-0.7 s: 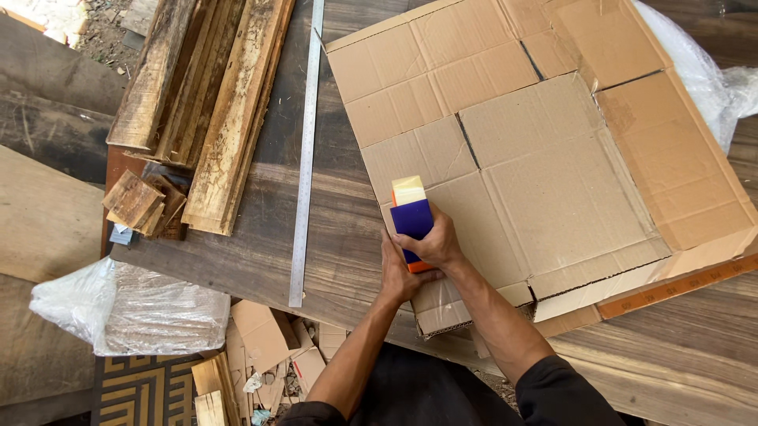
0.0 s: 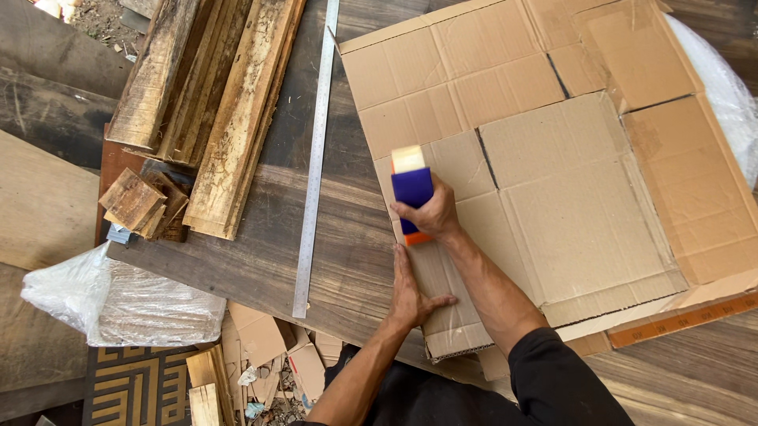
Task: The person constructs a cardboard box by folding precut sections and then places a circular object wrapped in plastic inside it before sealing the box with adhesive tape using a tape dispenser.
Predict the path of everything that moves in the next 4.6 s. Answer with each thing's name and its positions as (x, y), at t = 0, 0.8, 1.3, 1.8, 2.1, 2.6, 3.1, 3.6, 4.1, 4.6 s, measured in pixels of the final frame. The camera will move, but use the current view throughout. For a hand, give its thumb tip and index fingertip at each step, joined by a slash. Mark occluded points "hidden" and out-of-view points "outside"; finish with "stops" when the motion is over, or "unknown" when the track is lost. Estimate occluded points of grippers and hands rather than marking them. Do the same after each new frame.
blue and orange tape dispenser: (412, 189) (393, 135) (394, 136) (377, 82) (374, 78) (379, 79) (367, 52) (362, 26) (359, 22) (354, 15)
left hand: (456, 303)/(398, 246) (419, 224)/(374, 188) (418, 194)/(376, 138) (414, 193)/(374, 139) (413, 191)/(373, 141) (400, 124)/(369, 110) (401, 130)/(365, 110) (396, 127)/(362, 104) (385, 82)/(347, 47) (379, 82)/(365, 65)
right hand: (391, 206)/(414, 187) (373, 150)/(400, 133) (373, 148)/(398, 131) (358, 97)/(382, 83) (354, 89)/(379, 76) (358, 93)/(383, 79) (347, 62)/(373, 49) (342, 38)/(366, 29) (340, 31)/(363, 23) (334, 31)/(360, 11)

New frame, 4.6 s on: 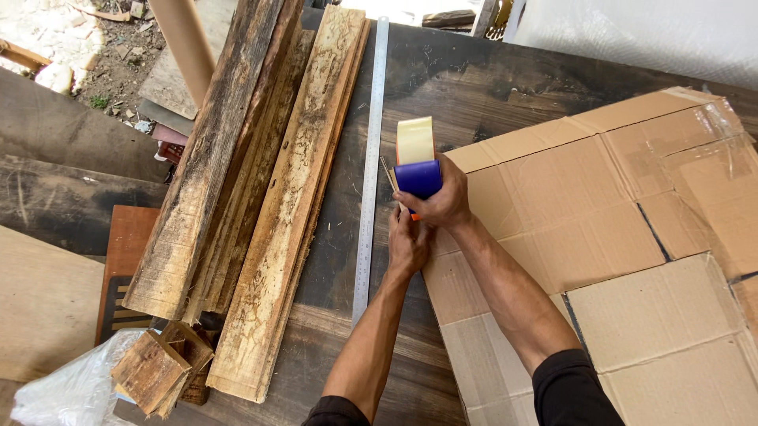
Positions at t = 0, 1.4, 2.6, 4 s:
blue and orange tape dispenser: (417, 169) (501, 168) outside outside
large cardboard box: (614, 298) (614, 298) (621, 305) (567, 222)
left hand: (435, 222)/(416, 197) (429, 212)/(400, 182) outside/(514, 413) outside
right hand: (393, 188)/(422, 163) (463, 192)/(507, 173) outside outside

